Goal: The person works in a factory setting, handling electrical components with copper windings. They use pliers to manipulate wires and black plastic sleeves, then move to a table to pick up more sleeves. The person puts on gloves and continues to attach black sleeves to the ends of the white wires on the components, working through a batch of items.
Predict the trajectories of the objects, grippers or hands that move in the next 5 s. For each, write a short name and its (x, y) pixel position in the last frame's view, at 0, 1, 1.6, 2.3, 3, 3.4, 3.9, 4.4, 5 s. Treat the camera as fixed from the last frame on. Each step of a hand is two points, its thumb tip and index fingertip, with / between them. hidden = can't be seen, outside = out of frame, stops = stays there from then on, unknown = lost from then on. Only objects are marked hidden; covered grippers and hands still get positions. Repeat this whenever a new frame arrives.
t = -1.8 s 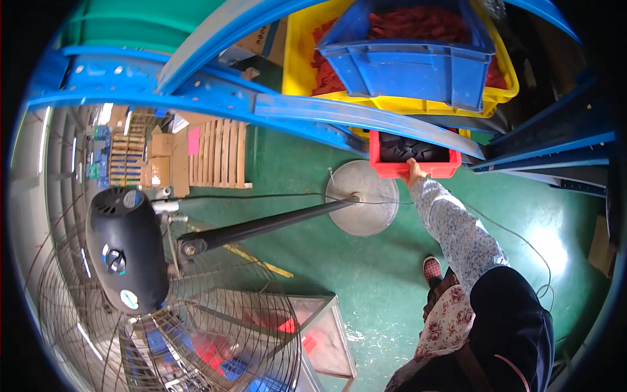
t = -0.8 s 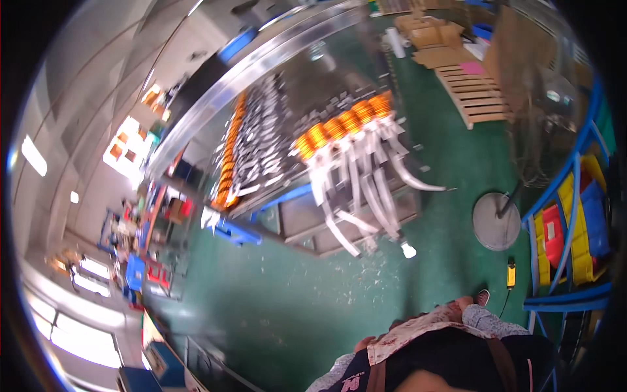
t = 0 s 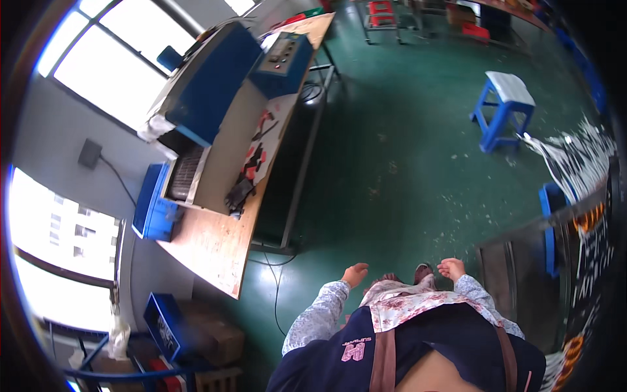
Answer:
gray work glove: (236, 199) (236, 199) (233, 203) (289, 123) (436, 77) (489, 72) (515, 75) (547, 91) (564, 109)
left hand: (366, 270)/(365, 265) (236, 197)/(234, 197) (231, 208)/(228, 203) (283, 132)/(279, 135) (428, 79)/(434, 72) (476, 74)/(478, 68) (509, 74)/(510, 76) (539, 84)/(540, 88) (556, 104)/(558, 110)
right hand: (445, 263)/(442, 261) (401, 194)/(398, 195) (393, 181)/(390, 184) (356, 149)/(355, 149) (429, 83)/(431, 82) (482, 72)/(485, 76) (511, 76)/(513, 80) (543, 87)/(542, 93) (555, 91)/(555, 93)

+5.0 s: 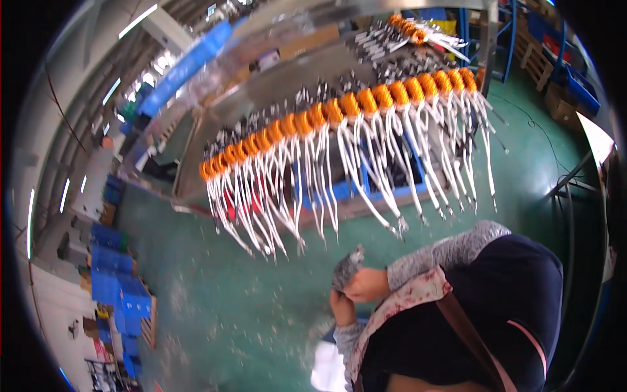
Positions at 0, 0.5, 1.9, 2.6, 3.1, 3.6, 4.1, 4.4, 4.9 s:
large red bin of black sleeves: (240, 204) (240, 204) (240, 204) (240, 204) (240, 204) (240, 204) (247, 210) (230, 223) (232, 221)
gray work glove: (347, 269) (290, 300) hidden hidden hidden hidden hidden hidden hidden
left hand: (346, 288)/(346, 279) (289, 292)/(284, 282) (266, 279)/(267, 273) (284, 300)/(286, 296) (274, 281)/(275, 279) (258, 267)/(259, 267) (230, 268)/(234, 269) (217, 227)/(222, 227) (224, 242)/(225, 235)
right hand: (352, 299)/(356, 294) (312, 325)/(316, 321) (219, 270)/(220, 267) (257, 293)/(258, 292) (241, 285)/(239, 281) (220, 261)/(219, 260) (246, 208)/(254, 213) (243, 237)/(244, 242) (245, 232)/(246, 235)

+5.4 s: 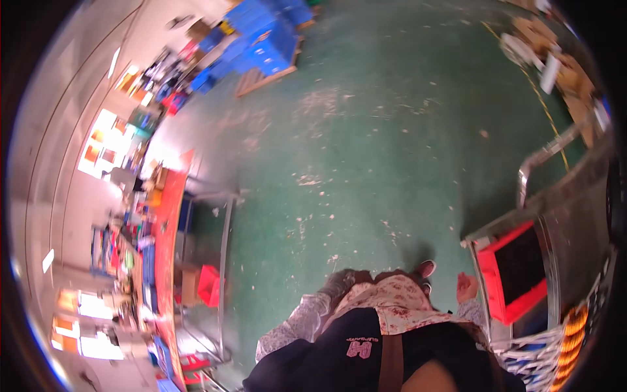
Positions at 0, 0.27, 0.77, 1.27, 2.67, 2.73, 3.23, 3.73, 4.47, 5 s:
gray work glove: hidden (164, 226) (164, 226) (164, 226) (176, 189) (177, 187) (204, 199) (269, 228) (377, 289) (455, 314)
left hand: (356, 277)/(357, 269) (345, 290)/(344, 283) (268, 271)/(267, 267) (201, 244)/(201, 242) (177, 195)/(184, 190) (178, 192)/(186, 188) (210, 209)/(216, 204) (276, 226)/(280, 227) (351, 281)/(353, 275) (426, 293)/(430, 288)
right hand: (469, 276)/(466, 273) (413, 270)/(410, 270) (344, 226)/(343, 227) (290, 204)/(291, 205) (177, 198)/(174, 188) (179, 195)/(180, 188) (204, 215)/(204, 204) (267, 241)/(271, 234) (393, 267)/(395, 262) (465, 308)/(473, 300)

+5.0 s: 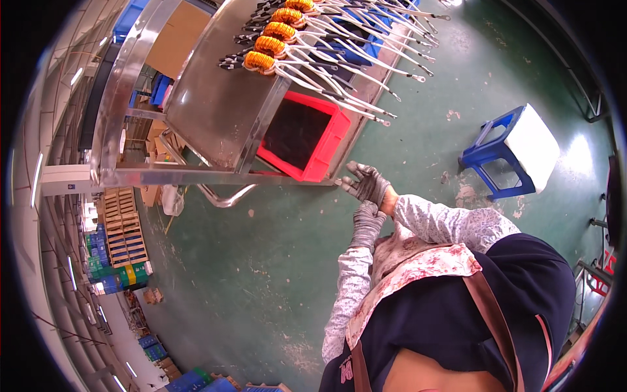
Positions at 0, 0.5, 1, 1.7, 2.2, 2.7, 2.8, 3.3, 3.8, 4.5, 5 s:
large red bin of black sleeves: (302, 135) (302, 135) (302, 135) (312, 144) (320, 147) (315, 142) (315, 143) (312, 148) (309, 132) (305, 127) (305, 127)
bunch of black sleeves: hidden hidden hidden hidden hidden hidden hidden (293, 149) (299, 149) (296, 148) (299, 134)
left hand: (380, 213)/(372, 215) (373, 181)/(371, 181) (355, 161)/(355, 164) (289, 153)/(295, 162) (336, 169)/(319, 150) (323, 174)/(316, 155) (330, 177)/(322, 160) (293, 141)/(294, 139) (286, 138)/(290, 134) (284, 135)/(291, 129) (295, 126)/(305, 124)
right hand: (363, 168)/(353, 165) (346, 156)/(353, 155) (361, 179)/(357, 165) (321, 152)/(329, 157) (326, 165)/(337, 165) (327, 162)/(334, 163) (328, 163)/(335, 164) (328, 164)/(331, 167) (316, 138)/(322, 148) (304, 140)/(311, 142) (303, 148)/(302, 131)

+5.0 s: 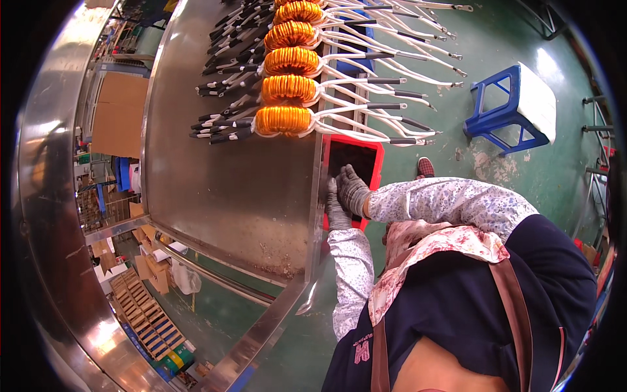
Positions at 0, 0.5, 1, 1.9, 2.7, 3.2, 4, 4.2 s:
bunch of black sleeves: (338, 189) (372, 210) (429, 212) (411, 176) (436, 164) stops
black plastic sleeve: hidden hidden hidden (480, 136) (499, 163) (476, 162) stops
left hand: (329, 182)/(338, 174) (380, 206)/(380, 201) (447, 216)/(443, 202) (416, 161)/(415, 163) (446, 153)/(445, 148) (444, 156)/(441, 150) (443, 151)/(439, 146) (441, 152)/(438, 146)
right hand: (347, 201)/(335, 182) (376, 187)/(363, 179) (443, 218)/(427, 215) (483, 123)/(476, 128) (499, 161)/(489, 170) (480, 154)/(474, 169) (477, 160)/(472, 155) (471, 154)/(473, 166)

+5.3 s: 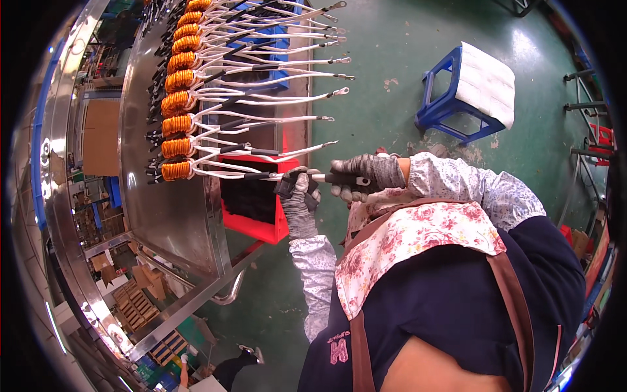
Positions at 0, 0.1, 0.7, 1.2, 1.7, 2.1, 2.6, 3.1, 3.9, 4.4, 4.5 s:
bunch of black sleeves: (296, 188) (295, 188) (304, 175) (299, 176) (297, 172) (295, 173) (305, 173) stops
black plastic sleeve: (340, 179) (338, 180) (319, 164) (319, 164) hidden hidden hidden hidden hidden hidden hidden
black plastic sleeve: hidden hidden (362, 145) (367, 146) (372, 145) (378, 150) (347, 154) (345, 164) (346, 164) (334, 163) (335, 162)
left hand: (303, 175)/(302, 169) (302, 176)/(302, 171) (308, 156)/(306, 157) (304, 161)/(302, 160) (300, 156)/(302, 147) (300, 161)/(302, 153) (316, 159)/(316, 153) (313, 163)/(312, 156) stops
right hand: (333, 168)/(334, 185) (334, 170)/(336, 188) (358, 148)/(360, 151) (370, 140)/(365, 152) (375, 143)/(370, 148) (379, 151)/(373, 154) (349, 154)/(346, 160) (341, 159)/(348, 176) (338, 163)/(350, 168) (340, 163)/(343, 174) (338, 157)/(337, 169)

